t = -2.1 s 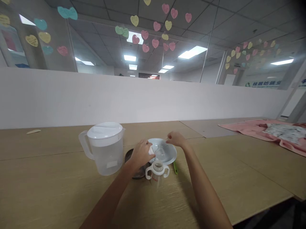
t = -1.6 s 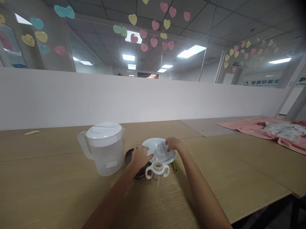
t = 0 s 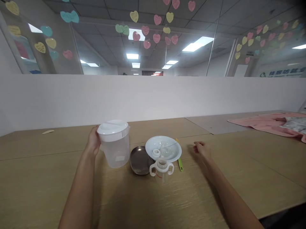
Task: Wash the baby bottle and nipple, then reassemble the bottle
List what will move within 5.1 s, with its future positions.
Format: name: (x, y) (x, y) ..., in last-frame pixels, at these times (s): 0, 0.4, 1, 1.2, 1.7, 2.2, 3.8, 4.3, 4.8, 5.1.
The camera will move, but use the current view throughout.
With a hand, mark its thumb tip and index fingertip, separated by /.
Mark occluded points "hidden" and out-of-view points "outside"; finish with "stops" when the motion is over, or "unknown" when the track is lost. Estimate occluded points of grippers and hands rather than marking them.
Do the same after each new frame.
translucent lidded pitcher: hidden (118, 140) (130, 135) (129, 135) (135, 141) (135, 141) hidden (114, 143) stops
right hand: (195, 142)/(194, 144) (193, 141)/(192, 143) (193, 145)/(191, 146) (192, 146)/(191, 148) (191, 147)/(190, 149) (190, 148)/(189, 149) (190, 148)/(190, 151) (188, 148)/(187, 151) (181, 152)/(180, 153) (178, 152)/(179, 152)

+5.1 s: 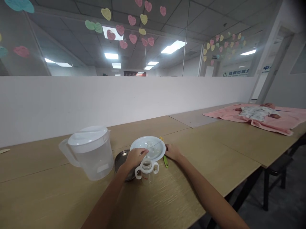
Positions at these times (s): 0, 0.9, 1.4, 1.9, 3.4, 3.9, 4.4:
yellow sponge brush with green handle: (165, 158) (166, 148) (167, 143) (173, 131) (152, 142) (150, 147) (154, 139)
weighted bottle straw: hidden hidden (139, 146) (126, 134) (122, 136) (111, 145) (112, 170)
left hand: (148, 151)/(148, 156) (149, 153)/(143, 159) (142, 149)/(144, 146) (135, 141)/(138, 132) (134, 132)/(139, 131) (131, 133)/(133, 135) (126, 155)/(124, 158)
right hand: (164, 150)/(165, 151) (165, 148)/(167, 149) (168, 146)/(169, 148) (174, 137)/(174, 133) (157, 146)/(154, 143) (158, 148)/(155, 146) (161, 143)/(159, 143)

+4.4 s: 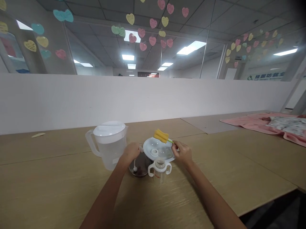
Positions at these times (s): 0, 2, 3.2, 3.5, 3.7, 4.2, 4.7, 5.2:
yellow sponge brush with green handle: (168, 139) (156, 143) (165, 144) (166, 141) (167, 148) (172, 134) (170, 137) (170, 136)
clear bottle cap: (162, 153) hidden (153, 139) (151, 137) (154, 145) (138, 150) (141, 155) hidden
right hand: (174, 144)/(172, 144) (167, 148)/(162, 146) (175, 148)/(171, 142) (175, 148)/(171, 144) (175, 150)/(170, 144) (180, 143)/(178, 140) (179, 143)/(176, 141) (179, 143)/(174, 140)

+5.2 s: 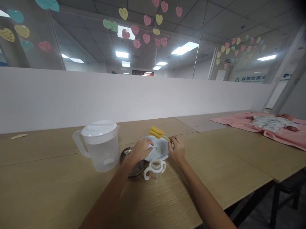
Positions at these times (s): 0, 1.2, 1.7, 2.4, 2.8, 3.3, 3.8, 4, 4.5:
yellow sponge brush with green handle: (163, 135) (164, 135) (162, 139) (156, 142) (159, 139) (158, 145) (158, 150) (157, 148) (158, 135)
clear silicone nipple: hidden hidden (143, 137) (144, 137) (133, 151) (133, 163) stops
white bottle collar ring: (146, 152) (146, 152) (146, 152) (146, 152) (146, 152) (146, 152) (146, 152) (147, 153) (140, 140)
left hand: (151, 148)/(153, 146) (150, 142)/(151, 140) (145, 132)/(138, 130) (144, 133)/(140, 131) (130, 152)/(134, 152) (138, 153)/(139, 152) (148, 157)/(148, 156) (149, 156)/(148, 154) (143, 144)/(141, 131)
right hand: (171, 142)/(167, 139) (172, 143)/(168, 140) (169, 146)/(164, 143) (165, 147)/(160, 142) (171, 143)/(166, 140) (170, 145)/(165, 143) (169, 147)/(166, 147) (170, 146)/(166, 145) (168, 144)/(165, 141)

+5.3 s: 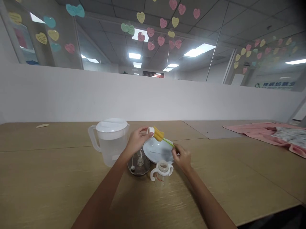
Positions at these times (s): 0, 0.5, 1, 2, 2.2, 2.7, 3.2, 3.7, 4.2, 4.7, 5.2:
yellow sponge brush with green handle: (164, 139) (165, 138) (169, 133) (169, 142) (161, 143) (177, 139) (175, 141) hidden hidden hidden (182, 163)
clear baby bottle with white handles: (162, 174) (162, 174) (156, 162) (146, 140) (143, 139) (142, 138) (178, 161) (173, 175) (167, 176) stops
clear silicone nipple: (140, 162) hidden hidden hidden hidden hidden hidden hidden hidden hidden (157, 140)
white bottle collar ring: (151, 132) (139, 159) (140, 159) stops
thin wire cleaning brush: (156, 153) (156, 153) (156, 153) (156, 153) (156, 153) (156, 153) (156, 153) (156, 153) (156, 153) (164, 149) (184, 140)
left hand: (152, 133)/(149, 128) (143, 160)/(142, 157) unknown
right hand: (174, 148)/(172, 146) (177, 147)/(175, 146) (180, 145)/(178, 142) (182, 142)/(181, 150) (174, 145)/(174, 146) (190, 141)/(188, 145) (182, 151)/(183, 153) (178, 156)/(178, 158) (168, 149)/(173, 158) (168, 150)/(167, 149) (190, 138)/(190, 141)

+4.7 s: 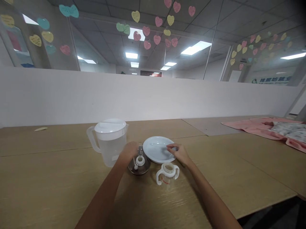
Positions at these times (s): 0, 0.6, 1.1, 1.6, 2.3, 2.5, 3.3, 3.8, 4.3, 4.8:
clear silicone nipple: hidden (156, 138) (158, 141) (159, 142) (166, 142) (167, 144) (169, 146) (171, 143) stops
thin wire cleaning brush: (163, 148) (181, 137) (173, 140) (172, 140) (173, 140) (174, 142) (174, 144) (177, 143) (178, 143) (181, 143)
left hand: (139, 151)/(139, 154) (156, 140)/(160, 143) (159, 142)/(162, 145) (160, 143)/(163, 145) (165, 142)/(167, 146) (168, 144)/(170, 148) (169, 145)/(171, 151) (169, 143)/(173, 145) (170, 143)/(173, 147) (168, 144)/(170, 145)
right hand: (167, 148)/(166, 147) (189, 136)/(189, 139) (186, 134)/(184, 138) (183, 136)/(180, 138) (176, 141)/(171, 139) (176, 146)/(172, 144) (179, 145)/(174, 143) (183, 146)/(178, 145) (175, 146)/(174, 143) (186, 145)/(184, 144)

